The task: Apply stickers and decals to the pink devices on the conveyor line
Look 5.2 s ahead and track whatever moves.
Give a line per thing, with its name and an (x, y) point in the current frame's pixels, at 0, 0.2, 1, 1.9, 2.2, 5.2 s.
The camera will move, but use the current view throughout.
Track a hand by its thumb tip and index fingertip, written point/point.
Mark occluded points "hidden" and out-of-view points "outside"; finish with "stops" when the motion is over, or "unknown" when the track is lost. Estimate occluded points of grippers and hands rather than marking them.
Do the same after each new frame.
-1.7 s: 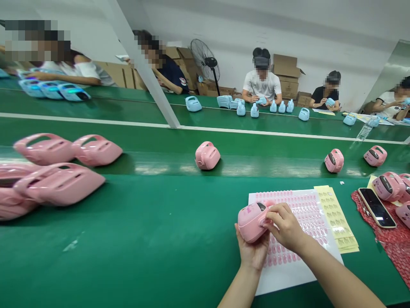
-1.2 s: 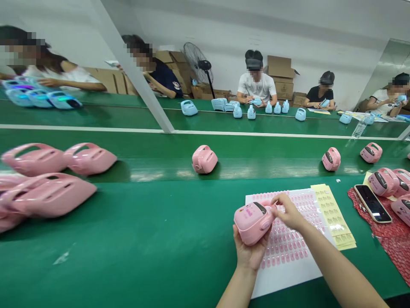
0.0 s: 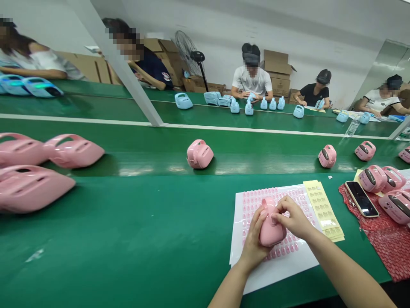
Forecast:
pink toy speaker with handle: (272, 225) (272, 225) (270, 225) (278, 232) (280, 166) (301, 152)
left hand: (272, 238)/(265, 215) (273, 238)/(266, 215) (275, 239)/(267, 216) (282, 255)/(264, 211) (272, 220)/(271, 209) (272, 222)/(276, 221)
right hand: (272, 216)/(275, 220) (272, 216)/(275, 220) (276, 221)/(271, 220) (281, 207)/(280, 210) (288, 165)/(290, 166) unknown

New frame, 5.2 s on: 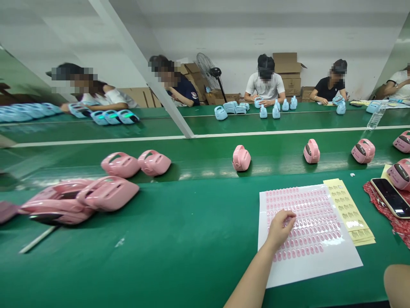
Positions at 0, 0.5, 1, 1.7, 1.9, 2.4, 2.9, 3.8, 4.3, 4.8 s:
pink toy speaker with handle: (242, 158) (242, 158) (242, 158) (282, 163) (312, 186) (304, 203) (294, 201) (294, 207) stops
left hand: (293, 219)/(297, 218) (293, 220)/(297, 219) (264, 176)/(261, 171) (285, 188)/(284, 187) (304, 221)/(310, 220) (279, 204)/(289, 194) (281, 204)/(280, 194) (283, 206)/(286, 197) (280, 203)/(285, 196) (281, 206)/(284, 195)

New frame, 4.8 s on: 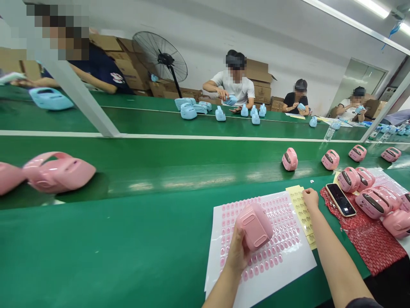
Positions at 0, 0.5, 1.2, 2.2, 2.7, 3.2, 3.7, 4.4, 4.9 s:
pink toy speaker with handle: (254, 227) (254, 226) (254, 225) (254, 227) (253, 228) (251, 227) (247, 224) (235, 220) (234, 220)
left hand: (241, 225)/(246, 211) (239, 226)/(247, 211) (240, 225)/(246, 210) (245, 228)/(247, 214) (243, 229)/(245, 216) (244, 228)/(248, 219) (233, 220)/(239, 211) (216, 228)/(232, 212) (216, 227)/(232, 206)
right hand: (305, 192)/(303, 194) (302, 193)/(301, 195) (303, 193)/(301, 194) (260, 224)/(264, 226) (259, 226)/(262, 228) (260, 229)/(255, 240) (303, 187)/(302, 191) (260, 200)/(258, 201) (243, 217)/(247, 221)

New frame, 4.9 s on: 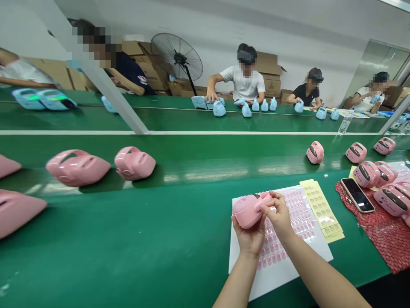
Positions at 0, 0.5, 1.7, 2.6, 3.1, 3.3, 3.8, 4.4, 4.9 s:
pink toy speaker with handle: (251, 210) (250, 210) (265, 211) (280, 220) (279, 219) (281, 222) (284, 197) (296, 155) (296, 155)
left hand: (234, 215)/(248, 197) (234, 216)/(247, 199) (254, 228)/(255, 204) (282, 238)/(273, 203) (283, 236)/(272, 204) (284, 239)/(276, 207) (281, 221)/(273, 207) (285, 228)/(287, 226) (287, 227)/(289, 226)
right hand: (259, 207)/(263, 211) (261, 207)/(266, 212) (270, 194)/(270, 194) (279, 210)/(281, 213) (280, 213)/(277, 210) (279, 209)/(279, 191) (290, 184)/(294, 185) (297, 162)/(294, 160) (314, 187)/(311, 188)

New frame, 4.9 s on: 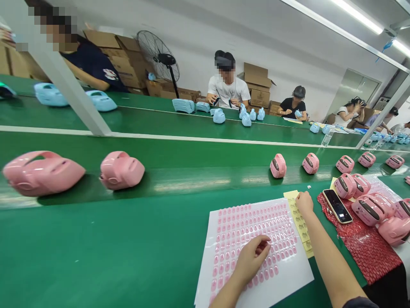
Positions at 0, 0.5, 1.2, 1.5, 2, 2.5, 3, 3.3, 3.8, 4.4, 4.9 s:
pink toy speaker with handle: (122, 170) (122, 170) (127, 172) (151, 179) (237, 215) (265, 236) (249, 255) (246, 248) (244, 249) (242, 249) (236, 236)
small white label sticker: hidden hidden hidden (299, 198) (282, 203) (270, 217) (276, 206) (264, 231) (253, 244) hidden hidden
left hand: (269, 245)/(272, 243) (216, 221)/(216, 216) (135, 172)/(132, 169) (166, 175)/(164, 176) (249, 230)/(252, 229) (252, 246)/(255, 249) (219, 241)/(243, 231) (230, 231)/(241, 223) (236, 230)/(230, 223) (236, 230)/(229, 223) (219, 234)/(221, 221)
right hand: (298, 200)/(296, 201) (296, 197)/(296, 200) (296, 201)/(299, 199) (296, 201)/(300, 197) (285, 202)/(285, 203) (275, 219)/(276, 218) (277, 209)/(280, 212) (268, 230)/(270, 231) (254, 241)/(258, 245) (252, 247)/(251, 250) (293, 198)/(292, 200)

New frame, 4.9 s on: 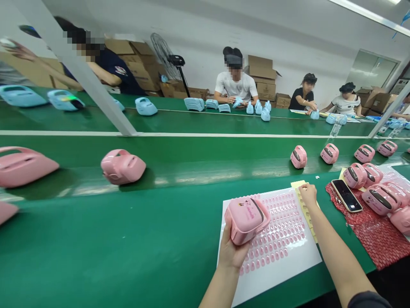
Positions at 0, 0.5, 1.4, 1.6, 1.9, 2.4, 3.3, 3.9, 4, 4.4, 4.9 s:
pink toy speaker with handle: (247, 219) (235, 223) (231, 223) (231, 223) (231, 223) (233, 220) (263, 227) (261, 227) (261, 226) (263, 230) (269, 174)
left hand: (232, 218)/(234, 207) (213, 226)/(231, 208) (210, 232)/(231, 215) (211, 232)/(232, 214) (210, 233)/(235, 212) (215, 233)/(225, 217) (268, 245)/(253, 214) (267, 245)/(253, 214) (267, 244)/(252, 214) (268, 251)/(254, 218) (264, 231)/(262, 219)
right hand: (301, 187)/(299, 189) (261, 197)/(256, 194) (241, 220)/(242, 225) (241, 220)/(241, 225) (240, 222)/(245, 213) (257, 197)/(255, 195) (263, 221)/(263, 224) (265, 225)/(259, 219) (264, 226)/(260, 217) (265, 208)/(266, 201) (277, 172)/(277, 172)

